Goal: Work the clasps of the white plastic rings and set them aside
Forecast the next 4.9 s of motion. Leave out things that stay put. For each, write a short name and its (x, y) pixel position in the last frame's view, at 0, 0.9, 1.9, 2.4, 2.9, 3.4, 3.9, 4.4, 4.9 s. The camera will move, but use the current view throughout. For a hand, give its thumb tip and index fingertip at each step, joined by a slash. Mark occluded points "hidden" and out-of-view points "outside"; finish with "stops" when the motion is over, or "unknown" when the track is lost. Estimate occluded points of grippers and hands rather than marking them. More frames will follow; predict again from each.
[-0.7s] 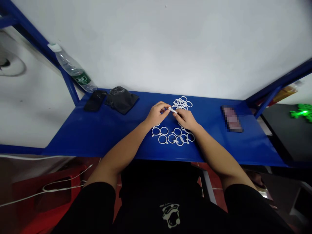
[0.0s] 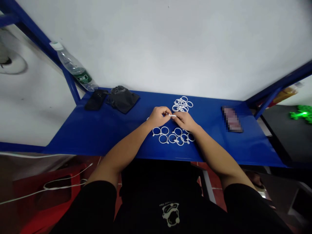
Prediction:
white plastic ring: (173, 116) (187, 110) hidden hidden hidden hidden hidden hidden hidden
white plastic ring: hidden (182, 123) (176, 119) (176, 120) (176, 116) (189, 107) hidden hidden hidden
white plastic ring: (186, 131) (186, 131) (186, 131) (186, 131) (186, 131) (186, 131) (182, 125) (176, 120) (175, 119)
left hand: (170, 115)/(170, 116) (175, 124)/(181, 122) (175, 120)/(172, 122) (175, 121)/(173, 124) (176, 118)/(173, 121) (174, 119)/(173, 118) (175, 120)/(174, 118) (174, 116)/(177, 115) (172, 117)/(175, 116)
right hand: (172, 117)/(172, 121) (189, 114)/(184, 110) (176, 119)/(176, 121) (178, 122)/(178, 123) (179, 117)/(178, 118) (189, 109)/(187, 108) (183, 123)/(180, 124) (177, 118)/(176, 119) (176, 119)/(175, 120)

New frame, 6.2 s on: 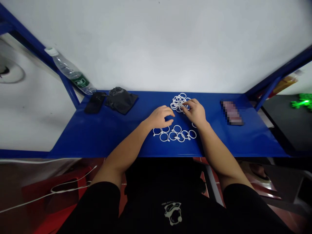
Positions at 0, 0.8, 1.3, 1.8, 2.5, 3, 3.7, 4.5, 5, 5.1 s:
white plastic ring: (195, 124) (190, 121) (175, 114) (176, 116) (177, 116) (189, 101) hidden hidden hidden hidden
white plastic ring: (152, 119) (152, 119) (152, 119) (152, 119) (152, 119) (153, 118) (158, 117) (174, 116) stops
left hand: (172, 119)/(175, 118) (177, 123)/(177, 122) (175, 115)/(172, 119) (175, 116)/(171, 120) (177, 118)/(173, 122) (154, 115)/(155, 113) (161, 105)/(157, 110) (170, 115)/(171, 116) (173, 114)/(173, 114) (173, 114)/(174, 113)
right hand: (182, 106)/(182, 105) (190, 120)/(189, 118) (178, 115)/(176, 114) (178, 115)/(176, 117) (179, 117)/(178, 120) (188, 104)/(187, 97) (174, 115)/(172, 113) (173, 115)/(171, 114) (178, 115)/(174, 116) (179, 115)/(174, 116)

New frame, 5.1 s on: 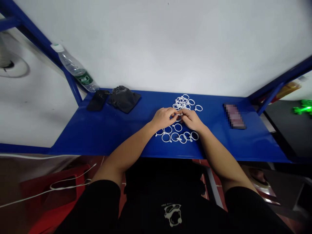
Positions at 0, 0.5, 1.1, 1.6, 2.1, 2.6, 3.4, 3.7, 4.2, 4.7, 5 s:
white plastic ring: hidden hidden (176, 114) (177, 114) (178, 116) (179, 115) (183, 108) hidden hidden hidden hidden
white plastic ring: (178, 127) (178, 127) (178, 127) (178, 127) (178, 127) (178, 127) (176, 123) (174, 116) (178, 116) stops
left hand: (176, 115)/(176, 115) (179, 120)/(175, 118) (177, 117)/(173, 116) (178, 119)/(176, 116) (180, 121)/(176, 118) (179, 121)/(181, 119) (176, 122)/(175, 120) (174, 116)/(174, 115) (174, 116)/(178, 115) (175, 115)/(178, 117) (172, 114)/(174, 118)
right hand: (182, 117)/(177, 117) (185, 113)/(178, 110) (181, 109)/(180, 106) (179, 114)/(179, 117) (182, 116)/(180, 118) (184, 115)/(180, 116) (181, 111)/(179, 109) (176, 117)/(176, 118) (181, 115)/(181, 116) (180, 117)/(179, 117) (179, 119)/(179, 119)

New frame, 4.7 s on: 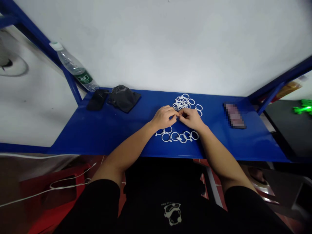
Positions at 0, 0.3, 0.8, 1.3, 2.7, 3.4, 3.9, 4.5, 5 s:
white plastic ring: (177, 116) (177, 117) (186, 108) hidden hidden hidden hidden hidden hidden
white plastic ring: (168, 129) (168, 129) (168, 129) (168, 129) (168, 129) (168, 129) (168, 129) (182, 107) (181, 110)
left hand: (175, 115)/(178, 116) (172, 113)/(174, 117) (175, 114)/(176, 108) (174, 123)/(173, 113) (107, 91)/(97, 91) (106, 102)/(96, 99) (99, 96)/(90, 92) (181, 105)/(184, 104) (179, 110)/(183, 106)
right hand: (180, 116)/(179, 117) (179, 119)/(179, 119) (182, 110)/(184, 112) (179, 111)/(179, 112) (173, 121)/(172, 119) (174, 120)/(172, 117) (174, 121)/(171, 117) (183, 108)/(182, 110) (183, 107)/(181, 109)

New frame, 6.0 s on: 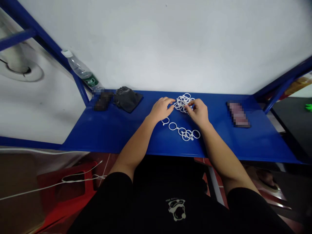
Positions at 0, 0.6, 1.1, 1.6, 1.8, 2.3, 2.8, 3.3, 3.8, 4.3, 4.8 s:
white plastic ring: (165, 120) (174, 109) (180, 110) (182, 109) (184, 105) (189, 104) hidden hidden hidden hidden hidden
white plastic ring: (173, 126) (173, 126) (173, 126) (173, 126) (173, 126) (174, 124) (179, 110) (182, 110) (191, 102) (193, 101) hidden
white plastic ring: (196, 134) (196, 134) (196, 134) (196, 134) (196, 134) (196, 134) (196, 134) (196, 134) (196, 134) (196, 134) (184, 118)
white plastic ring: (189, 134) (189, 134) (189, 134) (189, 134) (189, 134) (189, 134) (189, 134) (189, 134) (189, 134) (183, 129) (178, 125)
white plastic ring: (186, 136) (186, 136) (186, 136) (186, 136) (186, 136) (186, 136) (186, 136) (186, 136) (186, 136) (180, 132) (175, 128)
left hand: (172, 106)/(175, 102) (170, 109)/(173, 104) (178, 107)/(177, 110) (181, 108)/(178, 112) (179, 109)/(179, 106) (173, 121)/(174, 121) (175, 108)/(179, 105) (180, 108)/(181, 108) (183, 112)/(181, 108) (193, 143)/(195, 138) (184, 114)/(181, 117)
right hand: (185, 105)/(188, 107) (176, 115)/(175, 108) (180, 109)/(179, 111) (185, 110)/(182, 112) (188, 108)/(183, 107) (187, 106)/(185, 102) (181, 108)/(180, 112) (184, 109)/(182, 112) (193, 104)/(189, 101) (191, 103)/(190, 99) (184, 107)/(182, 108)

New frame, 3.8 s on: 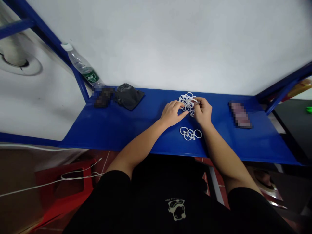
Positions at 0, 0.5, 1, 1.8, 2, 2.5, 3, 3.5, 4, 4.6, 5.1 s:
white plastic ring: (198, 134) (198, 134) (187, 117) (184, 109) (186, 109) (184, 108) (182, 107) (190, 105) hidden hidden hidden
white plastic ring: (191, 133) (185, 128) (180, 124) (179, 124) (179, 124) (179, 124) (179, 124) (179, 121) (181, 109) (183, 110) (185, 111)
white plastic ring: (188, 136) (182, 131) (177, 127) stops
left hand: (186, 111)/(184, 107) (194, 143)/(197, 137) (186, 113)/(183, 116) (185, 107)/(184, 106) (186, 108)/(187, 106) (182, 108)/(185, 110) (177, 106)/(185, 106) (178, 120)/(179, 120) (179, 108)/(181, 107) (182, 108)/(184, 105) (184, 108)/(183, 110)
right hand: (196, 103)/(192, 100) (193, 102)/(193, 98) (187, 106)/(184, 107) (187, 108)/(184, 111) (188, 107)/(185, 109) (186, 108)/(184, 111) (185, 109)/(184, 111) (187, 104)/(189, 105) (182, 109)/(181, 111) (186, 108)/(185, 110) (187, 110)/(186, 112)

